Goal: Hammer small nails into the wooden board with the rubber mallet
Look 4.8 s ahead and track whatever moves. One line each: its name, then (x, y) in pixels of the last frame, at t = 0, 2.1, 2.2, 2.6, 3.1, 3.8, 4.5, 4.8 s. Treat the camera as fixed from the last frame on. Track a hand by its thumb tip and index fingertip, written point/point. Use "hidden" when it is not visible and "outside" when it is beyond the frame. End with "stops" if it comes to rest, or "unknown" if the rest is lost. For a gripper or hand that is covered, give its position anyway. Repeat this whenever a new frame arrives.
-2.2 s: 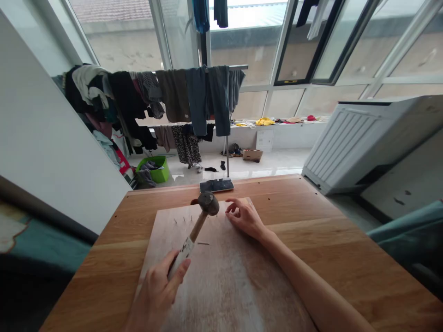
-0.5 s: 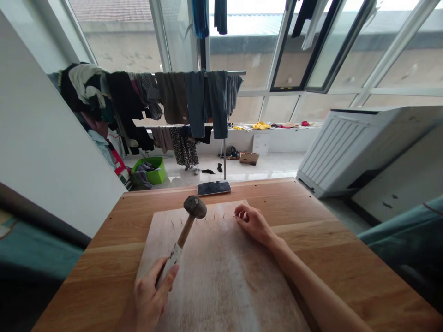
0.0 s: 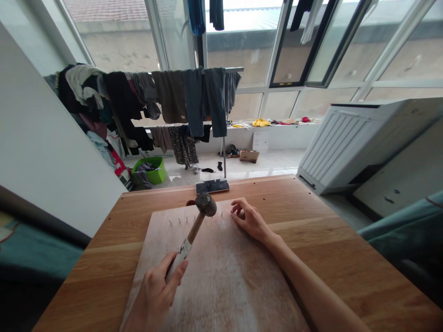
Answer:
rubber mallet with white grip: (192, 235) (238, 266) stops
wooden board: (210, 267) (233, 267) (241, 265) (291, 252) (259, 263) (223, 266) stops
small metal nail: (232, 213) (259, 213) stops
left hand: (187, 260)/(183, 266) (184, 292)/(183, 273) (192, 291)/(191, 272) (264, 290)/(260, 268) (208, 292)/(211, 278) (175, 240)/(177, 235) (196, 217)/(199, 212) (201, 216)/(203, 212)
right hand: (234, 215)/(231, 207) (301, 270)/(295, 262) (308, 268)/(302, 260) (366, 261)/(362, 248) unknown

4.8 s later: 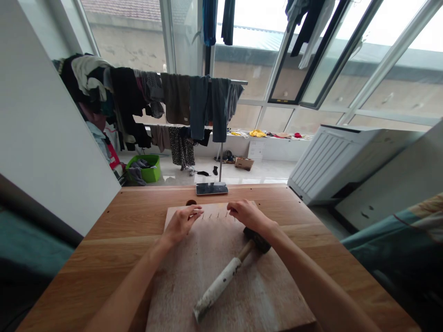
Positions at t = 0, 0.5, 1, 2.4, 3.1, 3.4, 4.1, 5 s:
rubber mallet with white grip: (236, 263) (236, 263) (236, 263) (236, 263) (236, 263) (236, 266) (176, 252) (151, 260)
wooden board: (221, 263) (221, 263) (221, 263) (156, 260) (218, 266) stops
small metal nail: (210, 217) (210, 217) (210, 217) (210, 217) (210, 217) (210, 217) (210, 217) (219, 229)
left hand: (202, 214)/(204, 211) (212, 213)/(214, 209) (201, 231)/(204, 218) (90, 290)/(86, 274) (192, 302)/(188, 280) (222, 294)/(222, 281) (171, 276)/(169, 287) (143, 282)/(144, 290)
right hand: (230, 212)/(227, 214) (218, 212)/(217, 217) (223, 224)/(219, 225) (209, 258)/(206, 243) (268, 271)/(267, 273) (257, 274)/(256, 279) (244, 271)/(242, 275) (229, 232)/(224, 232)

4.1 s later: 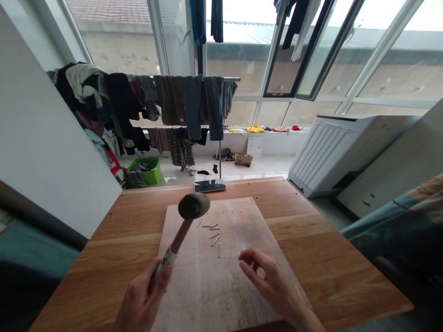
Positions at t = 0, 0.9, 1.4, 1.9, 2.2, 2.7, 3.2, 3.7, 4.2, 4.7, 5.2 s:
rubber mallet with white grip: (174, 247) (152, 257) (155, 254) (156, 254) (155, 254) (155, 254) (152, 256) (160, 245) (166, 240) (159, 241) (158, 242)
small metal nail: (189, 222) (189, 222) (189, 222) (189, 222) (189, 222) (189, 222) (189, 222) (189, 222) (189, 222) (189, 222) (191, 211)
small metal nail: (214, 226) (217, 224) (246, 208) (242, 203) (242, 205) (230, 207) (185, 215) stops
left hand: (171, 269)/(171, 280) (146, 277)/(148, 285) (148, 277)/(149, 284) (145, 277)/(146, 284) (146, 279)/(146, 283) (147, 277)/(150, 284) (147, 279)/(151, 285) (157, 266)/(158, 271) (162, 261)/(165, 265) (157, 262)/(158, 266) (157, 263)/(160, 267)
right hand: (241, 262)/(239, 265) (227, 226)/(222, 227) (246, 207)/(242, 203) (244, 204)/(239, 204) (243, 205)/(240, 204) (230, 208)/(228, 208) (188, 216)/(182, 215) (188, 218)/(183, 211) (191, 220)/(183, 205) (192, 218)/(194, 213) (196, 216)/(192, 214)

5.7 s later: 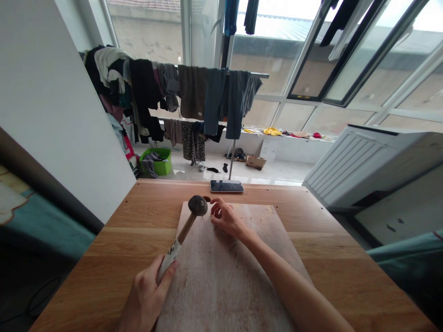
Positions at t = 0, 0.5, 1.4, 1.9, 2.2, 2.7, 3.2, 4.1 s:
rubber mallet with white grip: (180, 240) (192, 235) (180, 239) (181, 237) (181, 234) (186, 232) (185, 234) (199, 232)
left hand: (175, 261)/(175, 265) (183, 255)/(183, 263) (174, 261)/(173, 266) (174, 259)/(173, 264) (176, 254)/(175, 260) (181, 250)/(181, 254) (180, 253)/(180, 258) (193, 251)/(191, 261)
right hand: (213, 217)/(209, 206) (217, 218)/(211, 199) (227, 218)/(220, 215) (227, 219)/(220, 219) (225, 216)/(220, 219) (226, 214)/(216, 214) (222, 216)/(211, 210) (218, 218)/(215, 202)

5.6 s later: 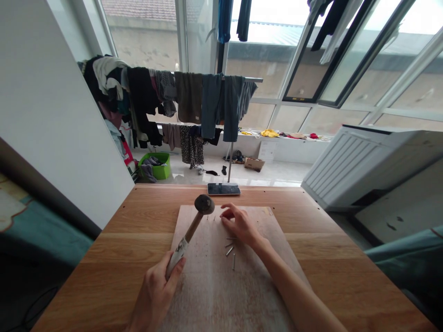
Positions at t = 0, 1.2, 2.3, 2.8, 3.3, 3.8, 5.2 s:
rubber mallet with white grip: (187, 238) (198, 235) (199, 236) (215, 237) (206, 233) (204, 235) (222, 234)
small metal nail: (231, 239) (230, 237) (229, 217) (230, 219) (230, 218) (230, 217) hidden
small metal nail: (229, 245) (229, 245) (229, 245) (229, 245) (229, 245) (240, 215) (239, 219)
left hand: (183, 259)/(183, 259) (195, 254)/(193, 258) (195, 256)/(192, 259) (209, 253)/(208, 258) (205, 251)/(201, 257) (202, 254)/(198, 259) (217, 251)/(214, 257)
right hand: (224, 218)/(220, 210) (236, 238)/(229, 230) (230, 219)/(226, 209) (232, 221)/(229, 209) (236, 235)/(232, 229) (243, 218)/(235, 214) (243, 221)/(240, 207)

